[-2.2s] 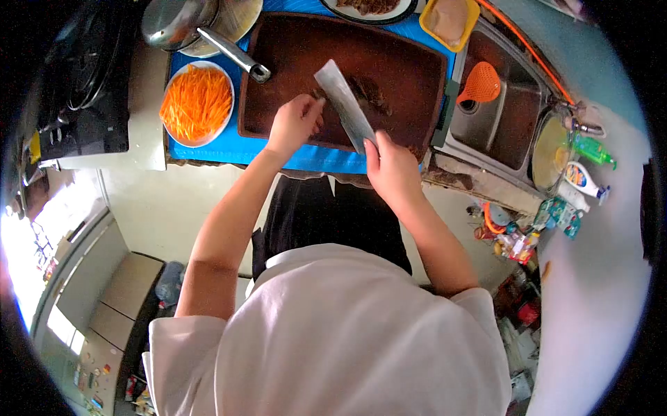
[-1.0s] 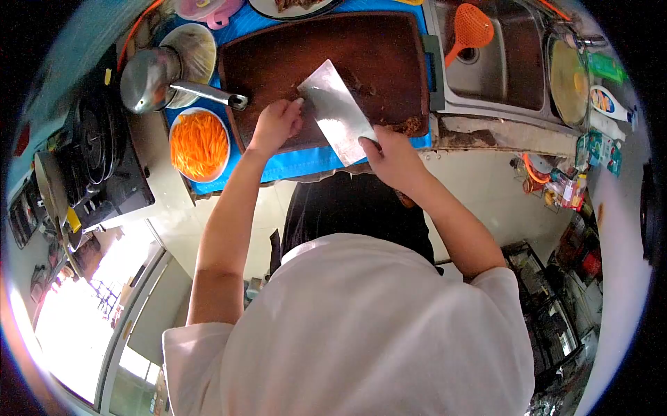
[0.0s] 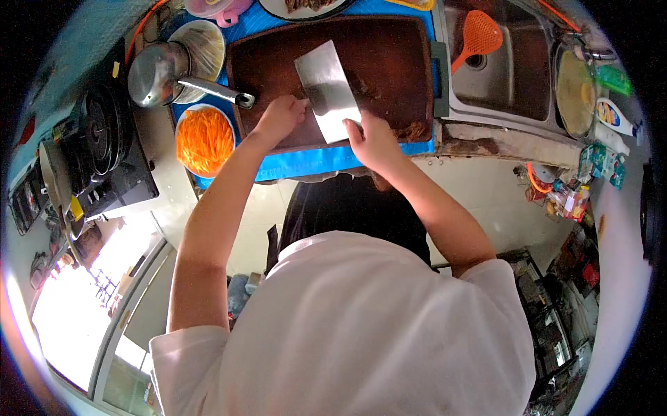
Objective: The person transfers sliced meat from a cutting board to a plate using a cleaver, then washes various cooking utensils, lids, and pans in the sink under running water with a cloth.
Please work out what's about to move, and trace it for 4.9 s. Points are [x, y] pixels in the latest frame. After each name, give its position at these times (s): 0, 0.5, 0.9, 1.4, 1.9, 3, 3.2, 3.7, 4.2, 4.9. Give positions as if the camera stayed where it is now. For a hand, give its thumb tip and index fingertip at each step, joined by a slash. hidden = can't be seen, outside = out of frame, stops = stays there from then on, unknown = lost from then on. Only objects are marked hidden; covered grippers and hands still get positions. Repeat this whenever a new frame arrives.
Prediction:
steel cleaver: [328, 92] [319, 87] [309, 95] [341, 100] [327, 76] [314, 100] [295, 87] [295, 93] [286, 101] [297, 112]
small chunk of cooked meat: [311, 103] [310, 93] [310, 102] [320, 100] [317, 98] [298, 95] [296, 95] [299, 103] [293, 109] [295, 112]
left hand: [306, 102]/[300, 117] [313, 101]/[308, 107] [313, 104]/[311, 109] [321, 106]/[310, 109] [317, 103]/[306, 106] [294, 115]/[303, 104] [294, 116]/[303, 106] [293, 125]/[304, 113] [295, 120]/[294, 113] [290, 124]/[292, 115]
right hand: [345, 124]/[358, 126] [349, 124]/[362, 126] [345, 131]/[355, 129] [371, 130]/[383, 130] [352, 102]/[364, 103] [345, 128]/[358, 126] [327, 116]/[340, 115] [331, 119]/[344, 118] [332, 129]/[341, 123] [340, 134]/[353, 131]

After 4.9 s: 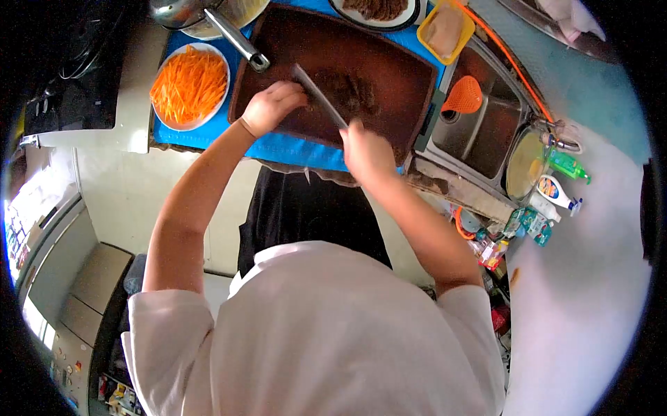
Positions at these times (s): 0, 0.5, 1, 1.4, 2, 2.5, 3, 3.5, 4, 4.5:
steel cleaver: [320, 97] [317, 101] [322, 106] [318, 109] [329, 93] [423, 116] [422, 84] [388, 85] stops
small chunk of cooked meat: [310, 96] [301, 105] [301, 105] [301, 105] [301, 105] [331, 84] [327, 84] [334, 90] stops
light brown strip of meat: [394, 153] [394, 153] [394, 153] [394, 153] [394, 153] [394, 153] [394, 153] [394, 153] [389, 155] [387, 122]
left hand: [296, 105]/[302, 97] [304, 106]/[320, 71] [306, 103]/[307, 93] [301, 103]/[303, 93] [275, 107]/[270, 93] [336, 110]/[331, 88] [332, 87]/[341, 71] [339, 97]/[342, 82] [339, 97]/[347, 77] [337, 98]/[344, 83]
right hand: [344, 133]/[355, 135] [339, 132]/[352, 130] [349, 137]/[353, 124] [340, 131]/[349, 125] [345, 124]/[359, 116] [430, 142]/[430, 151] [446, 130]/[450, 111] [418, 131]/[415, 108] [397, 163]/[401, 148] [389, 134]/[401, 127]

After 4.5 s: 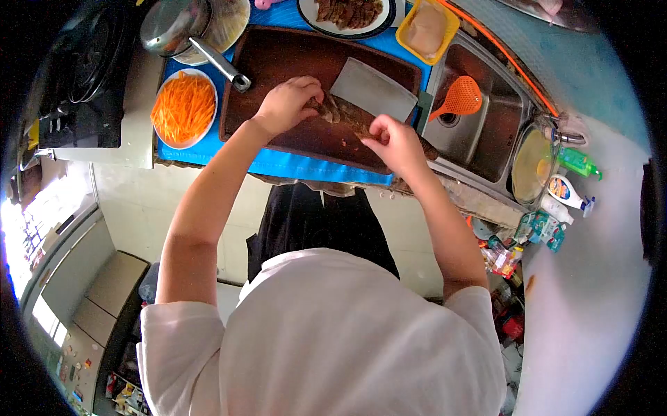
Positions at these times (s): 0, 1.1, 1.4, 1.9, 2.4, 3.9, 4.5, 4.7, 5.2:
steel cleaver: [374, 92] [374, 92] [373, 93] [398, 117] [364, 119] [404, 52] [420, 79] [416, 77] [372, 97]
pile of cooked meat slices: [335, 109] [338, 109] [335, 108] [335, 100] [339, 105] [343, 7] [346, 9] stops
light brown strip of meat: [362, 130] [333, 113] [339, 114] hidden hidden hidden hidden hidden hidden
left hand: [313, 111]/[318, 95] [317, 106]/[324, 89] [325, 110]/[319, 81] [347, 109]/[335, 77] [351, 115]/[335, 88] [353, 23]/outside [351, 23]/outside [345, 7]/outside [344, 4]/[362, 3]
right hand: [365, 142]/[377, 133] [355, 119]/[365, 108] [400, 131]/[406, 112] [422, 145]/[421, 150] [385, 143]/[390, 148] [421, 72]/[417, 81] [434, 104]/[430, 115] [434, 122]/[436, 98] [397, 145]/[389, 122]

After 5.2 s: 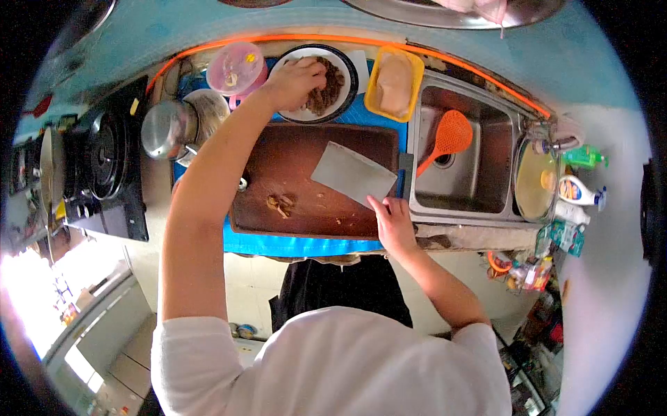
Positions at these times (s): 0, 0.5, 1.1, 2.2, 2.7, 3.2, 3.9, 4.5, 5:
steel cleaver: [353, 175] [343, 172] [343, 172] [343, 172] [343, 172] [343, 172] [343, 172] [360, 184] [340, 201]
left hand: [304, 92]/[320, 86] [298, 96]/[310, 89] [301, 96]/[319, 83] [297, 99]/[316, 82] [281, 103]/[278, 85] [296, 110]/[290, 92] [274, 220]/[267, 192] [282, 216]/[276, 194] [286, 214]/[279, 198]
right hand: [383, 216]/[370, 198] [323, 98]/[331, 98] [327, 99]/[330, 98] [326, 100]/[338, 99] [331, 95]/[337, 94] [343, 110]/[348, 105] [296, 207]/[297, 192] [383, 212]/[393, 204] [358, 227]/[363, 237]

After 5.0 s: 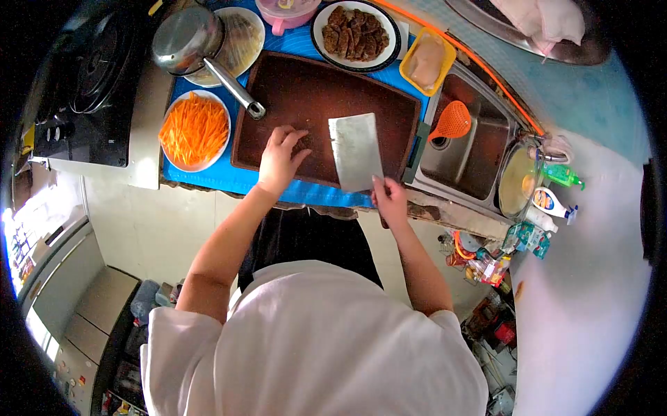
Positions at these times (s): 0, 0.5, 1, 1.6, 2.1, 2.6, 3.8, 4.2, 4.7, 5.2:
steel cleaver: [355, 152] [333, 141] [378, 48] [416, 116] [400, 129] [397, 186] [341, 134] [335, 113] [405, 179] [357, 147]
small bunch of meat scraps: [298, 147] [308, 130] [347, 18] [346, 21] [351, 18] hidden hidden hidden hidden hidden
left hand: [307, 151]/[304, 133] [314, 133]/[310, 115] [352, 26]/[348, 14] [347, 26]/[346, 14] [273, 101]/[272, 91] [300, 158]/[298, 133] [263, 159]/[258, 145] [259, 158]/[255, 145] [305, 181]/[292, 146] [300, 182]/[284, 147]
right hand: [374, 180]/[375, 191] [355, 170]/[353, 177] [400, 72]/[398, 85] [435, 149]/[430, 157] [414, 188]/[425, 165] [397, 222]/[395, 226] [364, 164]/[374, 168] [368, 127]/[383, 128] [407, 207]/[407, 218] [365, 181]/[371, 184]

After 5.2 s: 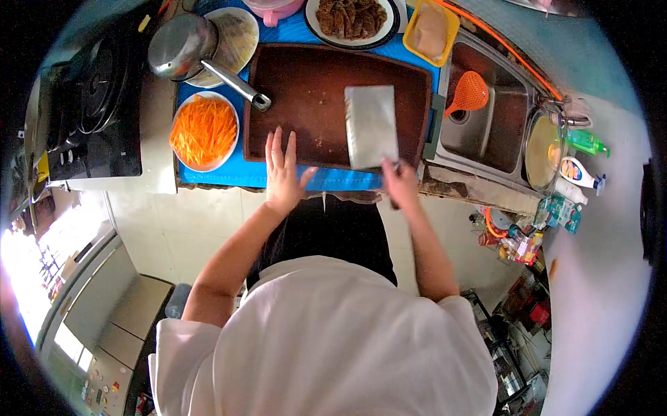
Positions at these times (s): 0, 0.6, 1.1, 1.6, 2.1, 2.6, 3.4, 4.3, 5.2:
steel cleaver: [371, 127] [345, 131] [415, 156] [349, 149] [332, 149] [496, 165] [517, 164] [519, 147] [521, 123]
chrome faucet: [573, 122] [573, 122] [573, 122] [573, 122] [573, 122] [573, 122] [549, 103] [552, 103] [555, 110]
left hand: [314, 168]/[293, 134] [287, 166]/[267, 139] [317, 169]/[301, 135] [327, 172]/[300, 135] [335, 168]/[302, 130] [497, 126]/[496, 109] [542, 112]/[551, 106] [549, 114]/[549, 100] [509, 116]/[499, 104]
right hand: [383, 161]/[391, 164] [380, 143]/[398, 142] [424, 188]/[424, 198] [362, 183]/[372, 185] [345, 182]/[348, 188] [490, 198]/[482, 209] [515, 177]/[513, 185] [519, 159]/[513, 168] [522, 132]/[519, 138]

